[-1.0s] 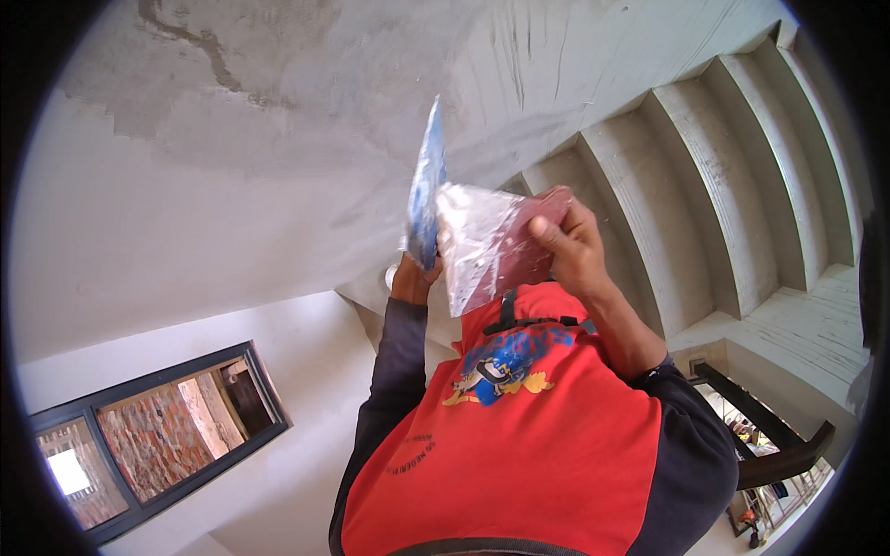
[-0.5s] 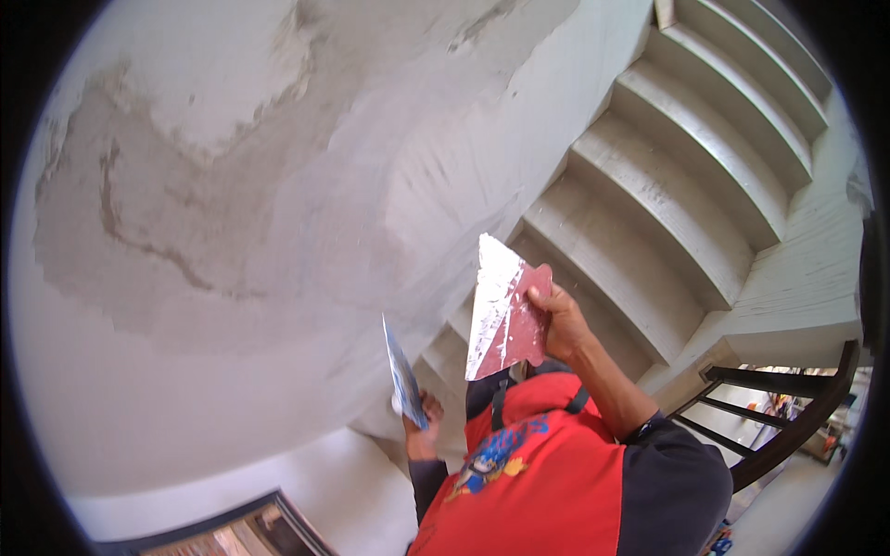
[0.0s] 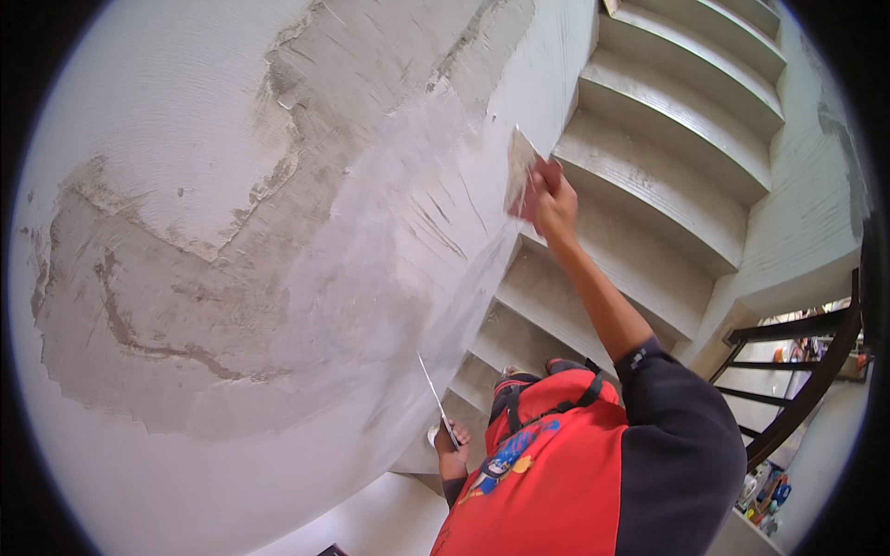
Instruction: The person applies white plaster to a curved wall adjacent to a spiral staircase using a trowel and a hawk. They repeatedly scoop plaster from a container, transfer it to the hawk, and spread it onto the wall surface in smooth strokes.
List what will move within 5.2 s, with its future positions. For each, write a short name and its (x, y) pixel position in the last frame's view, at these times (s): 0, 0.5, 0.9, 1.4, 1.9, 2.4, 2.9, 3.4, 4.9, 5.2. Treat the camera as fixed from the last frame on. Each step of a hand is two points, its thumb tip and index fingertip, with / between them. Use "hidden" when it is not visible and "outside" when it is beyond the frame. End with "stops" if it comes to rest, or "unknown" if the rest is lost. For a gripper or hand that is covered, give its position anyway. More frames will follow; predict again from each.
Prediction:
red plaster scraper: (527, 178) (468, 120) (499, 122) (446, 148) (488, 146) (436, 151) (461, 180) (477, 175) (476, 173) (489, 154)
blue-grey plaster scraper: (439, 406) (433, 405) (445, 380) (469, 377) (478, 377) (466, 396) (448, 386) (454, 379) (468, 371) (473, 383)
left hand: (446, 425)/(451, 424) (434, 416)/(438, 414) (445, 400)/(449, 401) (462, 399)/(468, 399) (486, 406)/(468, 393) (455, 410)/(470, 414) (438, 400)/(448, 408) (441, 392)/(452, 404) (455, 386)/(467, 396) (463, 403)/(472, 407)
right hand: (536, 181)/(537, 171) (461, 150)/(463, 126) (506, 133)/(507, 117) (459, 176)/(452, 151) (495, 158)/(496, 142) (436, 184)/(439, 154) (461, 165)/(461, 173) (479, 163)/(479, 169) (480, 157)/(476, 166) (495, 141)/(495, 146)

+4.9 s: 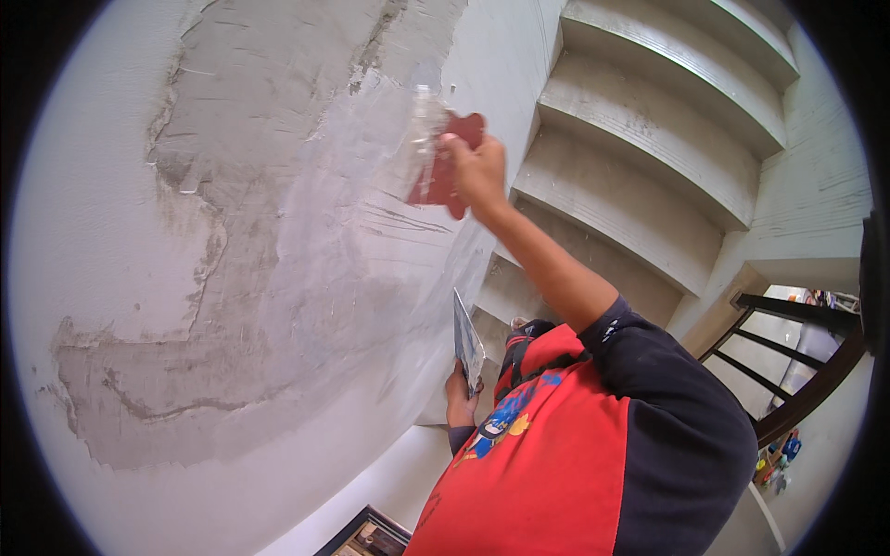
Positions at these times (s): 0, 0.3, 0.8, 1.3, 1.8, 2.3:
red plaster scraper: (444, 158) (460, 125) (397, 131) (396, 62) (462, 74) (390, 100)
blue-grey plaster scraper: (467, 343) (475, 350) (482, 333) (477, 341) (481, 326) (486, 324)
left hand: (456, 360)/(469, 369) (467, 372)/(476, 375) (468, 352)/(482, 361) (470, 358)/(483, 366) (469, 345)/(483, 351) (473, 343)/(488, 346)
right hand: (445, 140)/(443, 149) (465, 108)/(467, 113) (411, 119)/(411, 122) (388, 95)/(387, 57) (460, 60)/(456, 61) (407, 105)/(391, 89)

